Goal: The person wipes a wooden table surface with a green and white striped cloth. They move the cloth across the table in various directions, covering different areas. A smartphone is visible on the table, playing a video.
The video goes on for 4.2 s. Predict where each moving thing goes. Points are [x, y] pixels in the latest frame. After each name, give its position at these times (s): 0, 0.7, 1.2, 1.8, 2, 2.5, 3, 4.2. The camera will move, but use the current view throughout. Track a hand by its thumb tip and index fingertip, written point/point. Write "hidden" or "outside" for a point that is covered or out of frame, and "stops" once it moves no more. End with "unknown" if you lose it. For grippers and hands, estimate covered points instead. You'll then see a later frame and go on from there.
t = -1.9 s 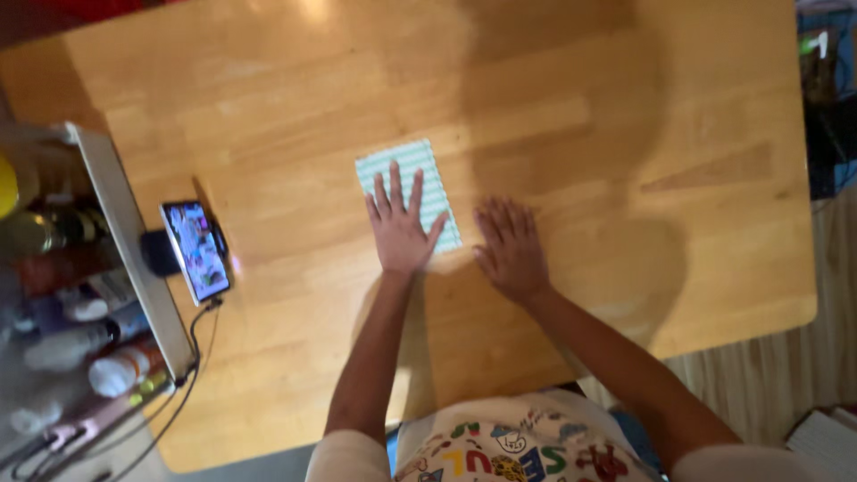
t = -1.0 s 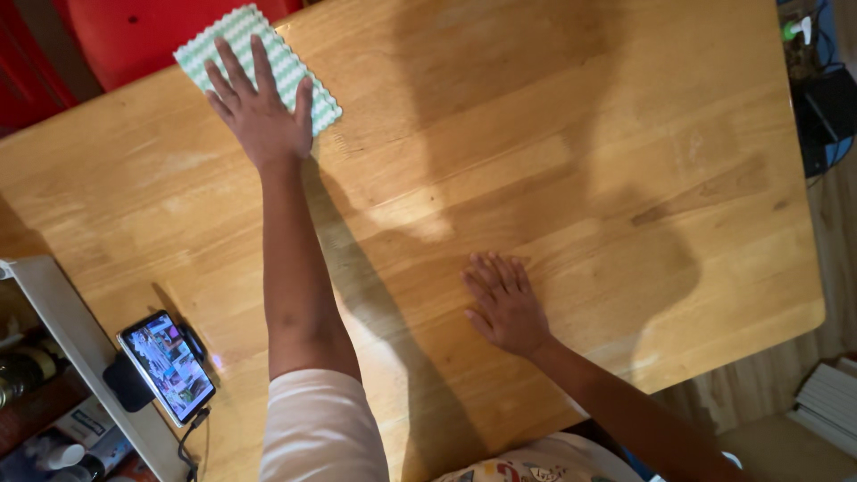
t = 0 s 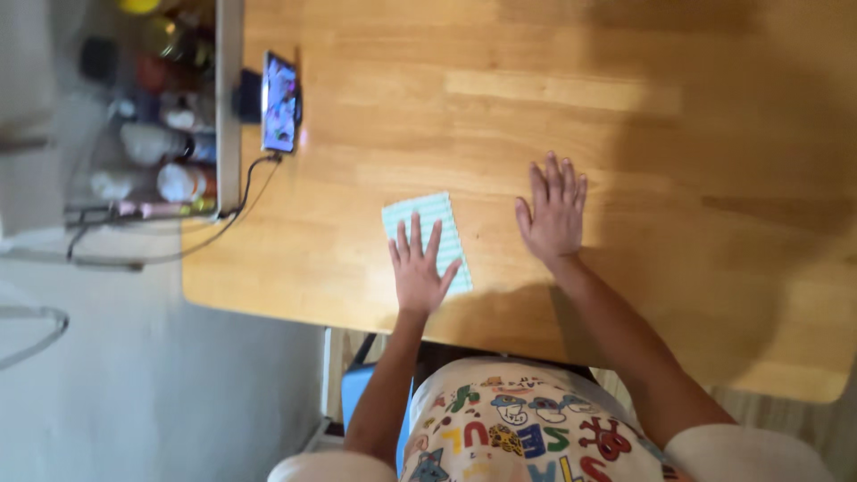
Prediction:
green and white striped cloth: [426, 248] [412, 278] [407, 129] outside outside outside [361, 149] [243, 262]
left hand: [460, 260]/[437, 220] [449, 286]/[410, 253] [445, 154]/[422, 100] outside outside [411, 0]/outside [401, 157]/[359, 120] [267, 242]/[222, 241]
right hand: [517, 201]/[535, 166] [522, 200]/[537, 163] [529, 199]/[545, 161] [532, 203]/[548, 167] [532, 204]/[545, 168] [535, 200]/[549, 165] [534, 192]/[544, 160] [532, 174]/[541, 139]

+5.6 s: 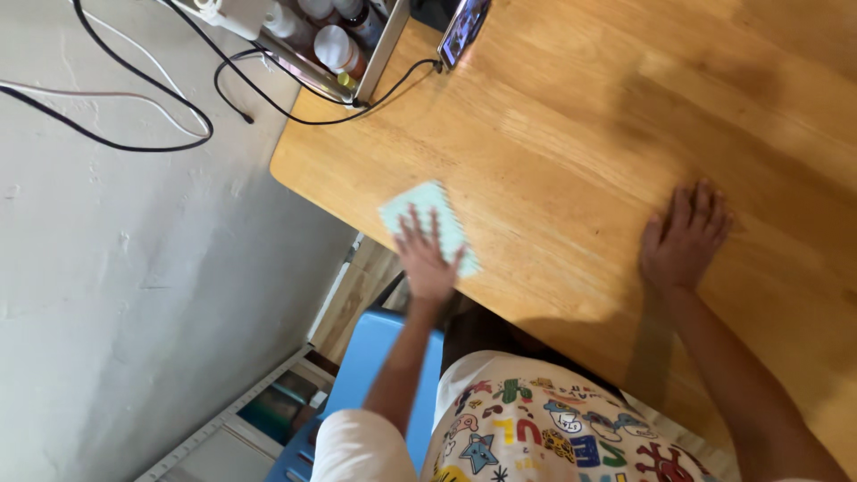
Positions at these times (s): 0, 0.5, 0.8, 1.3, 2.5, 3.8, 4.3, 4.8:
green and white striped cloth: [430, 234] [501, 272] [414, 229] [318, 182] [539, 269] [363, 190] [401, 156] [417, 122]
left hand: [465, 244]/[432, 208] [535, 292]/[516, 247] [451, 235]/[413, 201] [353, 186]/[314, 157] [558, 298]/[566, 258] [396, 198]/[366, 163] [432, 175]/[410, 130] [445, 141]/[420, 97]
right hand: [654, 219]/[682, 193] [659, 219]/[685, 192] [658, 219]/[684, 192] [661, 225]/[689, 200] [656, 219]/[680, 194] [656, 241]/[676, 220] [649, 246]/[670, 228] [648, 245]/[669, 223]

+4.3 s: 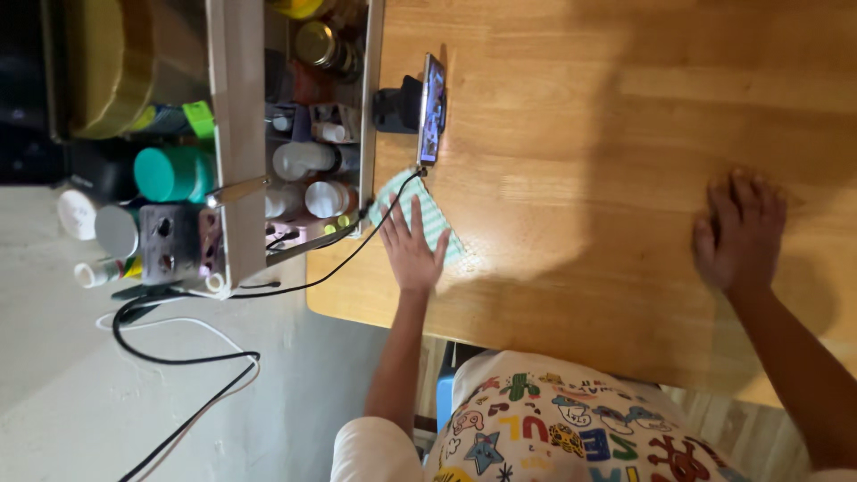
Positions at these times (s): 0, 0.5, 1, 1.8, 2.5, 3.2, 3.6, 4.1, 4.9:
green and white striped cloth: [414, 222] [416, 185] [494, 176] [606, 184] [409, 189] [408, 163] [414, 136] [426, 118] [433, 62]
smartphone on a black stand: [431, 108] [431, 108] [431, 108] [431, 108] [431, 108] [429, 91] [434, 80] [439, 61] outside
left hand: [449, 228]/[413, 196] [449, 192]/[412, 162] [528, 189]/[491, 152] [637, 213]/[630, 160] [439, 210]/[419, 165] [437, 172]/[414, 141] [442, 144]/[420, 105] [462, 121]/[428, 89] [473, 57]/[430, 34]
right hand: [699, 222]/[716, 196] [697, 220]/[713, 190] [699, 221]/[717, 186] [696, 202]/[724, 165] [687, 215]/[712, 181] [689, 214]/[715, 179] stops

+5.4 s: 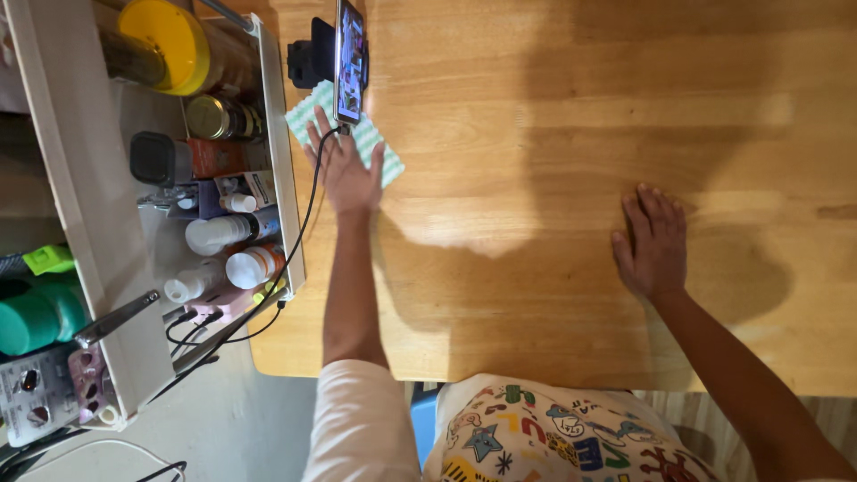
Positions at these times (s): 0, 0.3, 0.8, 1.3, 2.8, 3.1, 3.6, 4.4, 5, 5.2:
green and white striped cloth: [344, 138] [334, 164] [496, 182] [561, 208] [440, 213] [556, 214] [573, 221] [340, 231] [419, 238] [508, 251]
left hand: [380, 140]/[341, 120] [367, 175]/[328, 139] [529, 202]/[508, 153] [588, 232]/[581, 181] [473, 237]/[456, 189] [584, 245]/[581, 193] [601, 223]/[588, 184] [371, 229]/[339, 198] [459, 239]/[422, 202] [549, 264]/[521, 219]

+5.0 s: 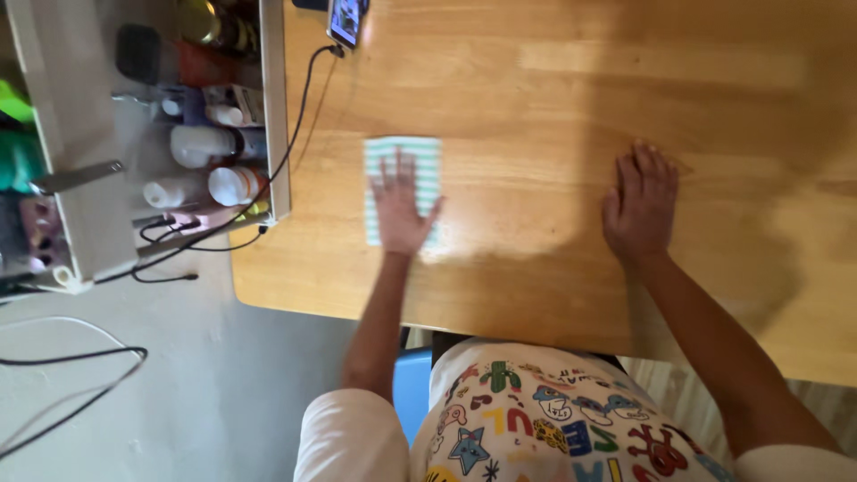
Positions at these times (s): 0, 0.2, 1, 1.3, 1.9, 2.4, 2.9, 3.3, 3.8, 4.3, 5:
green and white striped cloth: [403, 193] [494, 212] [481, 260] [363, 277] [286, 285] [387, 276] [590, 273] [644, 263] outside outside [625, 245]
left hand: [444, 196]/[408, 155] [535, 227]/[510, 178] [516, 272]/[492, 229] [397, 275]/[361, 245] [314, 276]/[274, 253] [428, 276]/[386, 243] [624, 277]/[602, 236] [599, 259]/[578, 225] [580, 246]/[561, 213] [580, 244]/[563, 211] [563, 249]/[548, 217]
right hand: [611, 194]/[625, 159] [614, 193]/[628, 159] [628, 186]/[641, 157] [634, 191]/[642, 161] [636, 206]/[649, 175] [638, 186]/[648, 156] [640, 226]/[644, 194] [610, 285]/[620, 242] [845, 283]/outside outside [592, 268]/[594, 222]

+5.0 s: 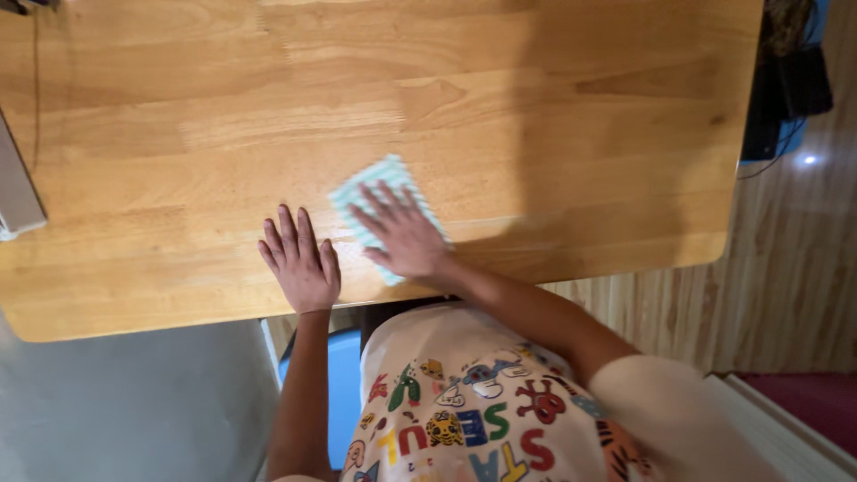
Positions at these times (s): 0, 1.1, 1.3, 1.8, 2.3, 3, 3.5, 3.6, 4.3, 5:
green and white striped cloth: [390, 218] [678, 116] [559, 105] [315, 119] [590, 55] [616, 61] [380, 94] [355, 106] [549, 83] [680, 75]
right hand: [361, 251]/[352, 202] [637, 115]/[683, 76] [520, 116]/[551, 69] [286, 153]/[272, 97] [550, 72]/[577, 16] [577, 65]/[619, 17] [335, 114]/[344, 56] [312, 126]/[315, 67] [505, 101]/[526, 41] [650, 62]/[699, 29]

